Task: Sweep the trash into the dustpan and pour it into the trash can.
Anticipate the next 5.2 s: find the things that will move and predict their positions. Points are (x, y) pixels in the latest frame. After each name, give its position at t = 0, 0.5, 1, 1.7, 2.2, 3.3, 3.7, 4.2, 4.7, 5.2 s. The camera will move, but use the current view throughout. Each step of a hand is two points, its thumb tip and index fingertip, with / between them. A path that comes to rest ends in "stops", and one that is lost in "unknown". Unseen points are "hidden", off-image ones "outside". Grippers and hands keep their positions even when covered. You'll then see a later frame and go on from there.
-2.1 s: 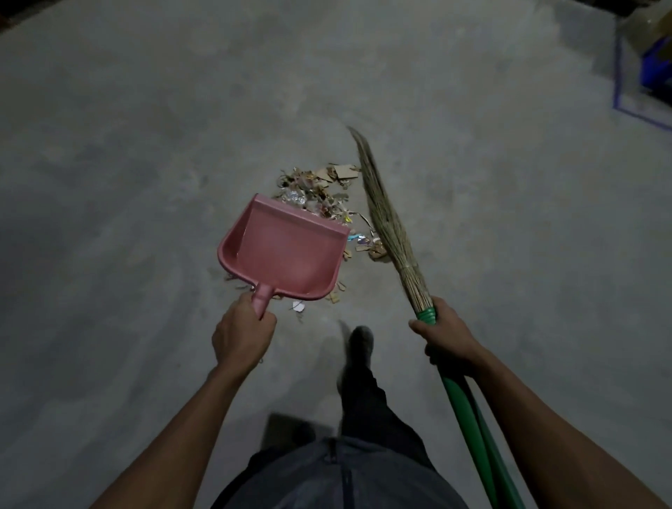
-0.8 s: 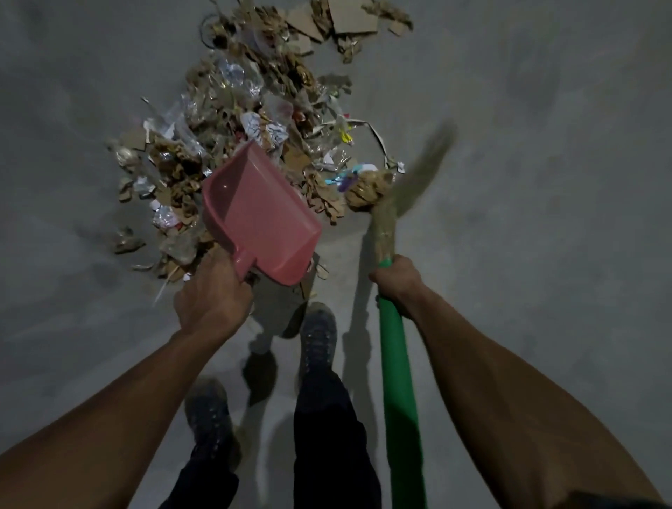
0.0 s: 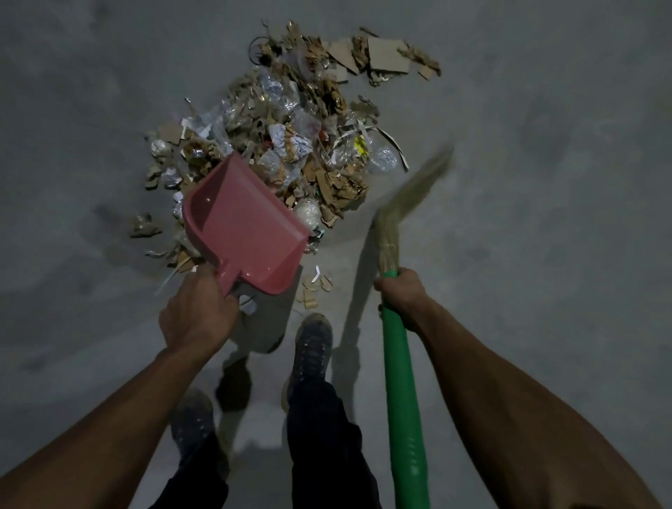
pink plastic dustpan: (244, 225) (194, 282) (147, 387) (131, 415) (85, 456) outside outside (32, 494) (60, 440) (108, 408)
straw broom with green handle: (390, 283) (394, 349) (347, 496) outside outside outside (217, 456) (157, 447) (198, 388) (260, 387)
heap of cardboard, paper and plastic scraps: (255, 142) (255, 142) (255, 142) (255, 142) (255, 142) (255, 142) (255, 142) (255, 142) (190, 229) (170, 254)
left hand: (227, 290)/(217, 280) (171, 357)/(160, 348) (118, 469)/(109, 451) (111, 483)/(99, 483) outside outside outside outside (51, 488)/(55, 496) (95, 443)/(98, 449)
right hand: (374, 285)/(385, 282) (375, 358)/(386, 339) outside/(338, 500) outside/(328, 491) outside outside (205, 479)/(214, 441) (137, 466)/(153, 439) (177, 407)/(193, 371) (244, 401)/(249, 355)

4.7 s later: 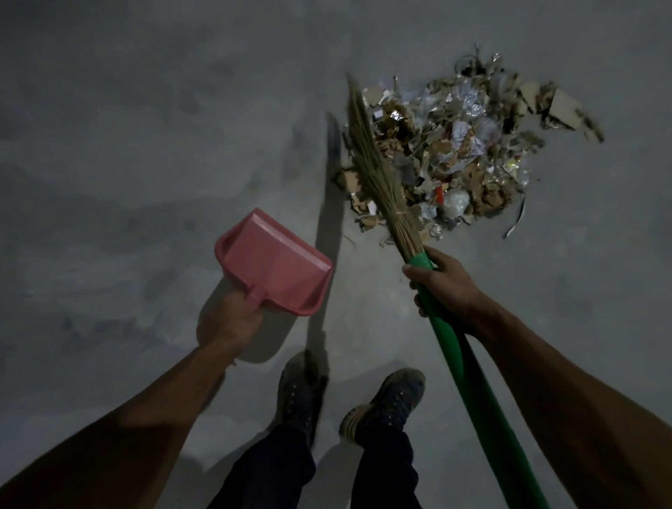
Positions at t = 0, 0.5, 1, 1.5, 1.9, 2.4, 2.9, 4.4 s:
pink plastic dustpan: (275, 262) (315, 257) (339, 249) (388, 196) (399, 175) (418, 168) (419, 167) (436, 158)
straw broom with green handle: (420, 263) (466, 285) (465, 266) (507, 198) (529, 160) (511, 194) (536, 159) (502, 205)
heap of cardboard, paper and plastic scraps: (422, 155) (429, 159) (429, 159) (453, 129) (453, 120) (471, 118) (457, 126) (471, 117)
loose cardboard pieces and wrappers: (494, 126) (494, 126) (494, 126) (494, 126) (508, 124) (504, 125) (507, 139) (496, 140)
left hand: (261, 293)/(247, 306) (304, 275)/(288, 287) (322, 285)/(313, 292) (376, 223)/(371, 225) (387, 195)/(380, 194) (404, 179)/(401, 184) (406, 180)/(396, 175) (420, 175)/(415, 156)
right hand: (405, 268)/(409, 253) (453, 289)/(459, 260) (454, 266)/(466, 240) (497, 198)/(509, 178) (526, 167)/(525, 154) (508, 199)/(508, 175) (540, 169)/(532, 152) (496, 211)/(503, 182)

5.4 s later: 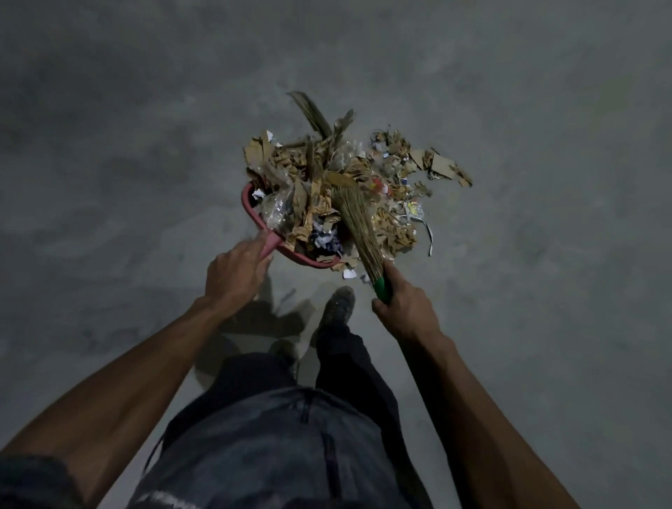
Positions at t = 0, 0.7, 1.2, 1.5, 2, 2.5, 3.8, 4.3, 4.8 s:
pink plastic dustpan: (290, 227) (128, 442) outside outside outside outside outside outside outside
straw broom with green handle: (381, 288) (314, 443) outside outside outside outside outside outside outside
heap of cardboard, paper and plastic scraps: (307, 194) (118, 422) outside outside hidden hidden outside outside outside
left hand: (270, 254)/(267, 224) outside/(93, 483) outside outside outside outside outside outside outside
right hand: (374, 297)/(379, 258) (319, 461)/(290, 398) outside outside outside outside outside outside outside

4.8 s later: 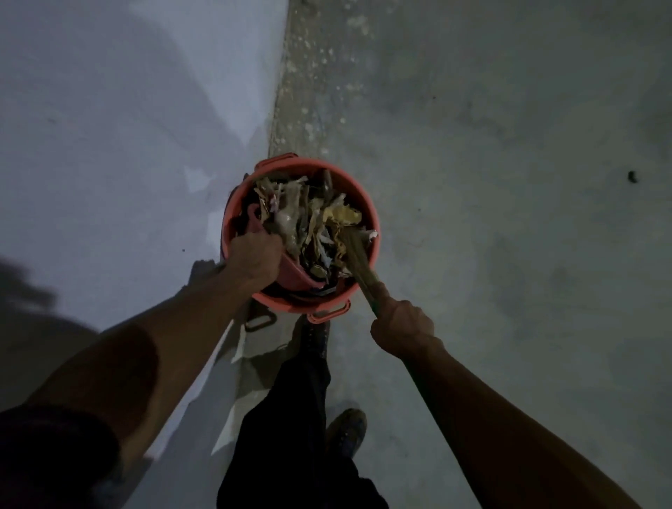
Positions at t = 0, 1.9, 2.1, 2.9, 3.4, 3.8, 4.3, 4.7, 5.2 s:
pink plastic dustpan: (284, 255) hidden (246, 358) (355, 227) (358, 289) (407, 368) (345, 368) (237, 344) (290, 245)
straw broom with green handle: (381, 310) (449, 471) outside (552, 313) (511, 292) (524, 314) (452, 313) (452, 331) (534, 315)
heap of cardboard, paper and plastic scraps: (311, 229) (346, 253) stops
right hand: (381, 322)/(377, 276) (447, 503)/(453, 419) outside (539, 334)/(535, 279) (508, 318)/(497, 286) (521, 342)/(507, 310) (449, 341)/(438, 304) (449, 362)/(436, 322) (517, 340)/(519, 312)

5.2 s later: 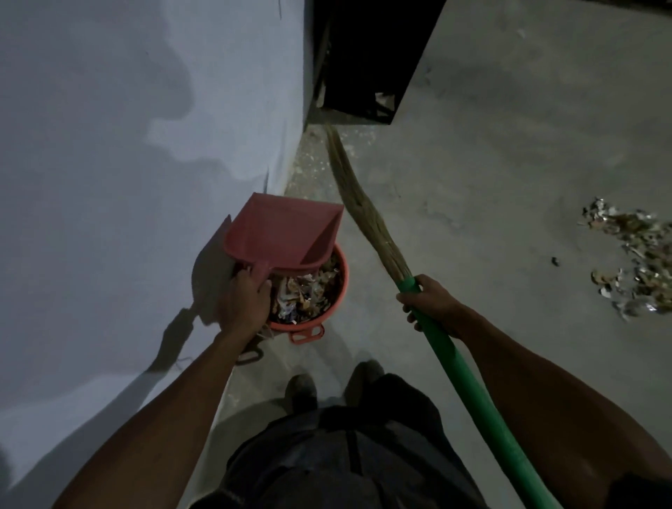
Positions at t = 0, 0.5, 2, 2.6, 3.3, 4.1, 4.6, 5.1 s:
pink plastic dustpan: (284, 233) (321, 174) (366, 193) (383, 213) (430, 221) (519, 225) (550, 221) (583, 218)
straw broom with green handle: (410, 288) (427, 240) (433, 270) (456, 294) (476, 279) (550, 292) (582, 284) (624, 300)
loose cardboard pieces and wrappers: (640, 252) (640, 252) (640, 252) (640, 252) (640, 252) (640, 252) (640, 252) outside
left hand: (269, 279)/(260, 290) (317, 212)/(305, 229) (358, 220)/(348, 213) (385, 229)/(367, 228) (424, 229)/(415, 236) (514, 232)/(500, 232) (537, 231)/(531, 230) (566, 225)/(562, 222)
right hand: (399, 298)/(405, 289) (419, 248)/(427, 240) (429, 271)/(432, 274) (449, 292)/(453, 300) (470, 278)/(472, 285) (546, 290)/(546, 294) (577, 282)/(580, 287) (617, 298)/(621, 303)

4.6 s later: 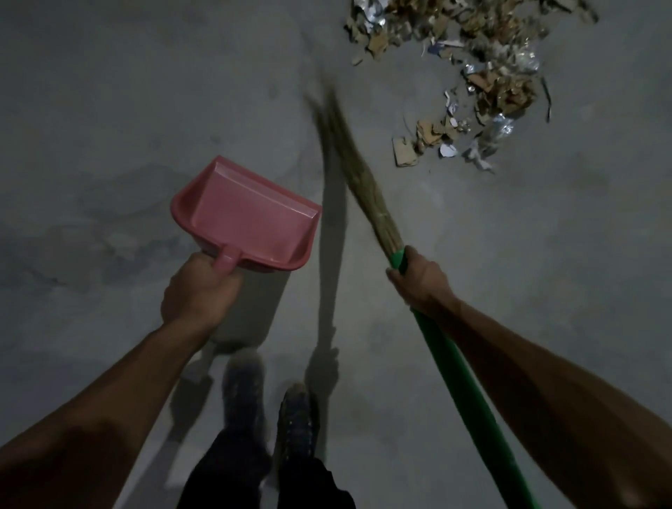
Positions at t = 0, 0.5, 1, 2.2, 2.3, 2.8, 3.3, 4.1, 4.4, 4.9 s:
pink plastic dustpan: (247, 215) (314, 124) (361, 68) (429, 53) (431, 54) (485, 47) (471, 39) outside outside outside
straw broom with green handle: (400, 260) (475, 211) (477, 183) (501, 139) (498, 124) (600, 116) (574, 80) outside outside outside
loose cardboard pieces and wrappers: (478, 58) (468, 26) outside outside outside outside outside outside outside outside
left hand: (237, 269)/(225, 276) (294, 172)/(283, 173) (337, 110)/(327, 108) (400, 88)/(387, 82) (406, 88)/(391, 84) (465, 77)/(447, 76) (460, 64)/(442, 76) (371, 0)/outside outside outside
right hand: (389, 268)/(402, 262) (464, 219)/(474, 217) (470, 187)/(479, 182) (490, 131)/(494, 146) (490, 117)/(496, 128) (594, 124)/(598, 109) (570, 86)/(568, 82) outside outside outside

